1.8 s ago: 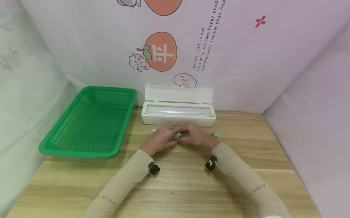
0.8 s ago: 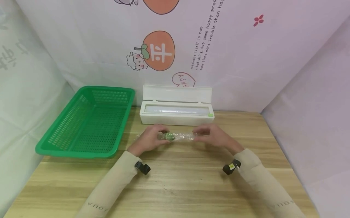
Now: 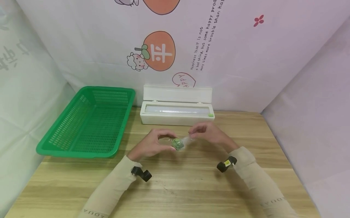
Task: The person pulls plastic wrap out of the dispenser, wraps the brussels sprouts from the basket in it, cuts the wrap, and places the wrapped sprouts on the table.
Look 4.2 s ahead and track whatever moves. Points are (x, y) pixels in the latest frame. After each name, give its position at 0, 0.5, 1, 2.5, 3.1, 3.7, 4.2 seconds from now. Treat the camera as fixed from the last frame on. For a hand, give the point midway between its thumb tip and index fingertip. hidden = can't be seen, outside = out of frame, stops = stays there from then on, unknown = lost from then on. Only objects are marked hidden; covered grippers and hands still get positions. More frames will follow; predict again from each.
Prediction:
brussels sprout in plastic wrap: (178, 144) (183, 143) (183, 140) (190, 128) (192, 129) (181, 131) (176, 131)
left hand: (181, 144) (186, 143) (185, 140) (167, 132) (166, 129) (173, 124) (182, 125)
right hand: (194, 135) (183, 137) (180, 137) (196, 128) (197, 127) (186, 130) (182, 130)

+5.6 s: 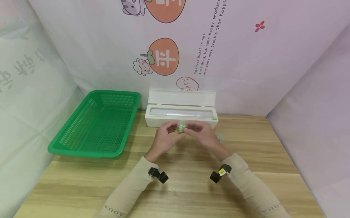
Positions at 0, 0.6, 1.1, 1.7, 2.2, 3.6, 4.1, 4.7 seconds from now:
brussels sprout in plastic wrap: (182, 127) (177, 127) (178, 126) (177, 124) (178, 123) (187, 127) (188, 127) (192, 134)
left hand: (188, 128) (182, 128) (182, 127) (181, 125) (183, 125) (186, 130) (191, 131) (195, 134)
right hand: (187, 127) (198, 121) (194, 123) (189, 123) (186, 123) (190, 126) (195, 127) (199, 133)

